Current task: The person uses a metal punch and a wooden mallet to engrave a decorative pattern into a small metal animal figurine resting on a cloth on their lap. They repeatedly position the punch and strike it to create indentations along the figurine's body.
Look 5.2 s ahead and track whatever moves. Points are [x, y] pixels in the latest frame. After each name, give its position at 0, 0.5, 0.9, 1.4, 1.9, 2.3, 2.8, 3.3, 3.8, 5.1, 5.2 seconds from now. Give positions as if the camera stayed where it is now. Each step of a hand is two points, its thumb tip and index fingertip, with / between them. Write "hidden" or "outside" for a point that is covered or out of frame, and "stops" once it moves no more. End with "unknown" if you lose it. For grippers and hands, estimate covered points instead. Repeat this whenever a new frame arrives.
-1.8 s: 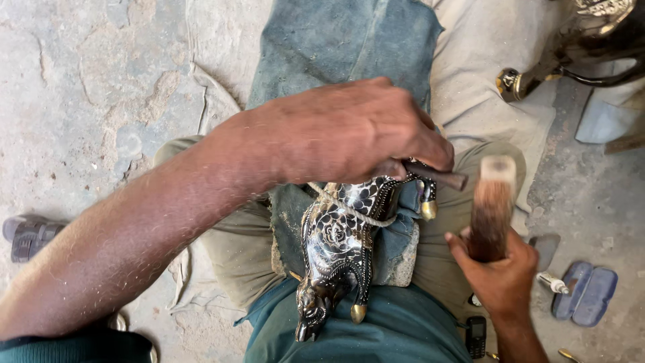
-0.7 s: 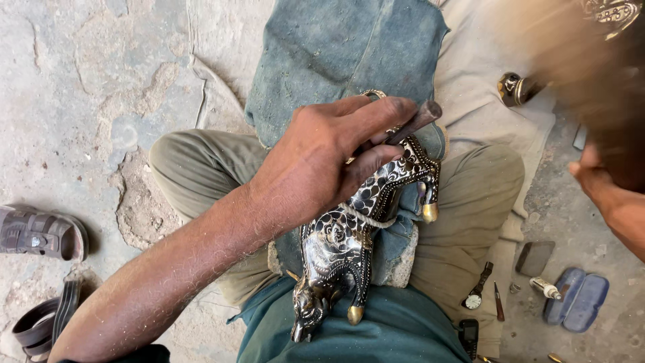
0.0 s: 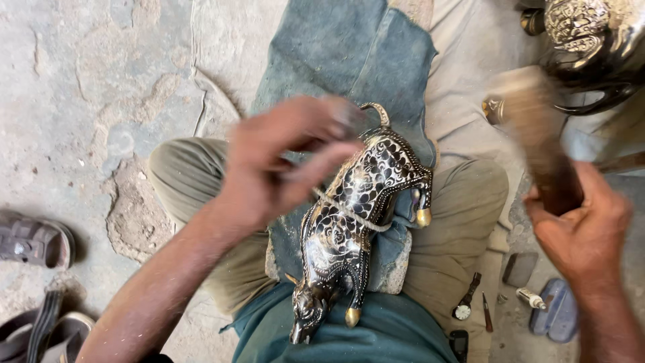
metal punch: [338, 126] [316, 136] [379, 129] [379, 127] [361, 125] [363, 135] [208, 184] [330, 138] [373, 134] [385, 140] [382, 147]
wooden mallet stick: [539, 146] [497, 223] outside [553, 107] [438, 62] [415, 98] [511, 152] [437, 210] [532, 158] [525, 120] [446, 137]
left hand: [361, 148]/[361, 114] [336, 157]/[323, 151] [395, 153]/[368, 140] [393, 150]/[379, 116] [376, 143]/[357, 121] [374, 144]/[360, 126] [217, 191]/[209, 175] [345, 165]/[346, 147] [382, 164]/[356, 147] [382, 172]/[389, 123] [384, 173]/[390, 125]
right hand: [532, 193]/[535, 170] [463, 239]/[474, 214] [560, 226]/[588, 188] [609, 172]/[631, 114] [582, 128]/[547, 57] [525, 139]/[528, 81] [454, 202]/[469, 174] [403, 225]/[413, 202] [469, 223]/[488, 193] [504, 157]/[505, 133] [501, 168]/[494, 143]

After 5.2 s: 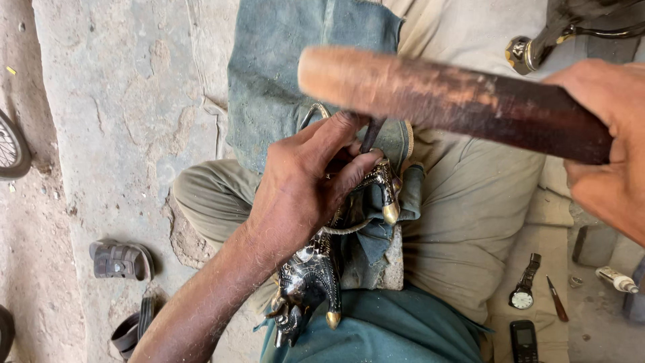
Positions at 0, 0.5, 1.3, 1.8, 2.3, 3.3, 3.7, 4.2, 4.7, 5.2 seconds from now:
metal punch: [370, 136] [378, 132] [359, 132] [331, 135] [340, 129] [360, 134] [366, 140] [373, 134] [378, 138] [337, 144]
wooden mallet stick: [464, 103] [471, 73] [622, 79] [425, 66] [419, 53] [429, 86] [438, 106] [472, 92] [510, 66] [567, 59]
left hand: [379, 162]/[374, 110] [378, 164]/[377, 108] [369, 163]/[361, 117] [354, 152]/[327, 116] [354, 152]/[332, 108] [368, 162]/[358, 116] [372, 162]/[364, 130] [378, 164]/[370, 114] [375, 168]/[377, 122] [357, 158]/[338, 134]
right hand: [542, 126]/[525, 97] [551, 134]/[546, 89] [554, 121]/[556, 82] [556, 110]/[518, 48] [530, 126]/[506, 68] [538, 132]/[519, 85] [537, 144]/[528, 90] [547, 143]/[549, 94] [542, 156]/[562, 96] [542, 163]/[540, 133]

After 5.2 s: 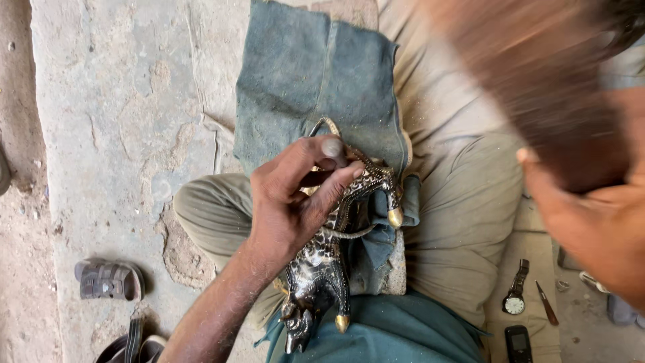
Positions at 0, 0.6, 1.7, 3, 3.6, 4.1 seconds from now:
metal punch: [338, 155] [334, 150] [347, 151] [427, 170] [399, 107] [348, 124]
wooden mallet stick: [539, 81] [405, 52] [345, 78] [574, 245] [533, 224] [591, 206]
left hand: [357, 169]/[338, 146] [357, 166]/[334, 158] [369, 167]/[343, 162] [422, 195]/[471, 160] [406, 137]/[396, 116] [369, 148]/[346, 132]
right hand: [523, 172]/[520, 146] [459, 136]/[483, 95] [472, 139]/[451, 83] [494, 238]/[516, 227] [482, 245]/[494, 234] [512, 225]/[524, 176]

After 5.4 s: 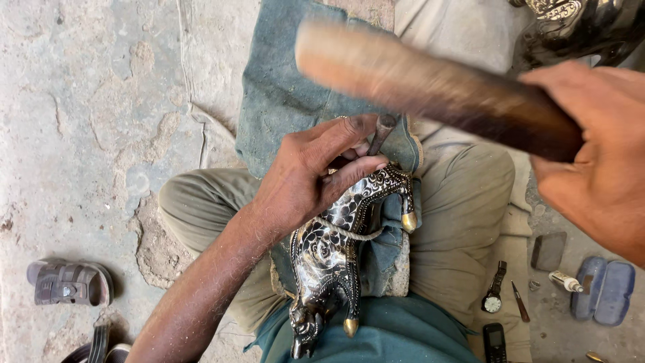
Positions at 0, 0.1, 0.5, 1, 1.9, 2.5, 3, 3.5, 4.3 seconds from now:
metal punch: [379, 137] [383, 136] [386, 140] [406, 139] [415, 144] [368, 122] [359, 124] [356, 121] [369, 131]
wooden mallet stick: [448, 93] [580, 65] [518, 70] outside outside outside [496, 31] [441, 51] [477, 103]
left hand: [382, 170]/[379, 122] [384, 169]/[383, 118] [386, 170]/[391, 121] [404, 164]/[416, 114] [411, 166]/[425, 119] [381, 155]/[371, 105] [370, 148]/[351, 106] [370, 148]/[352, 103] [379, 153]/[371, 116]
right hand: [542, 147]/[527, 101] [544, 150]/[519, 103] [541, 126]/[530, 95] [620, 168]/[620, 164] outside [616, 150]/[636, 144] [548, 99]/[548, 56] [535, 119]/[517, 65] [552, 143]/[547, 100]

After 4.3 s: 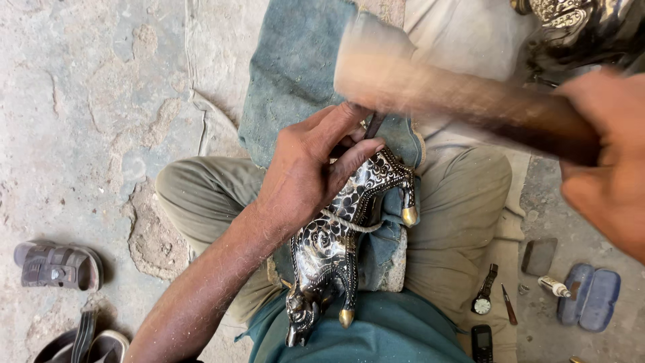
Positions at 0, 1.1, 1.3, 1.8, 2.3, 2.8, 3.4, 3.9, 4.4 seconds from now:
metal punch: [373, 127] [393, 124] [394, 123] [397, 127] [344, 129] [348, 130] [351, 126] [356, 128] [359, 128]
wooden mallet stick: [479, 106] [629, 130] [634, 144] [639, 121] [527, 77] [576, 52] [472, 97] [471, 91] [533, 64]
left hand: [381, 149]/[375, 111] [389, 147]/[396, 99] [392, 145]/[400, 99] [395, 142]/[405, 99] [360, 150]/[331, 136] [361, 149]/[346, 114] [363, 148]/[351, 110] [363, 148]/[355, 112] [363, 149]/[355, 114]
right hand: [550, 149]/[547, 106] [560, 148]/[565, 121] [582, 148]/[593, 153] [578, 166]/[599, 134] [585, 145]/[599, 131] [578, 140]/[582, 109] [581, 156]/[553, 105] [549, 143]/[554, 99] [550, 144]/[551, 100]

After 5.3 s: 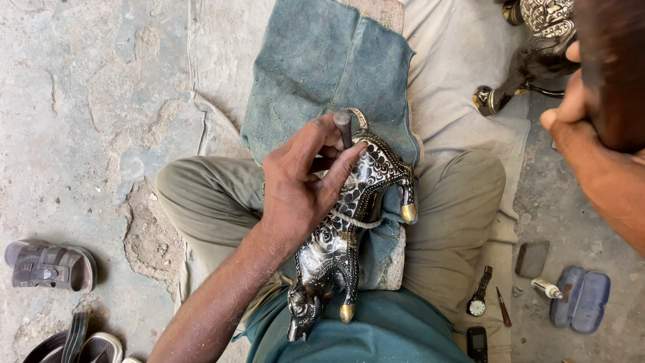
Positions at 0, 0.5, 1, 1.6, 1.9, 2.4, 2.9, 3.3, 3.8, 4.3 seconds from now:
metal punch: [346, 132] [339, 130] [242, 136] [265, 159] [364, 134] [426, 141] [434, 144] [443, 148] [458, 148] [448, 155]
wooden mallet stick: [613, 71] [434, 66] [525, 50] [465, 178] [482, 173] outside outside [629, 200] outside [639, 219]
left hand: [361, 152]/[342, 127] [360, 147]/[336, 135] [273, 151]/[256, 146] [274, 175]/[265, 170] [369, 161]/[365, 149] [415, 165]/[442, 116] [424, 166]/[452, 120] [435, 168]/[464, 121] [444, 173]/[484, 127] [436, 174]/[472, 134]
right hand: [554, 125]/[559, 87] [550, 116]/[530, 60] [537, 127]/[550, 106] [437, 198]/[445, 184] [452, 197]/[463, 185] [571, 251]/[614, 206] [632, 257]/outside [641, 267]/outside outside outside

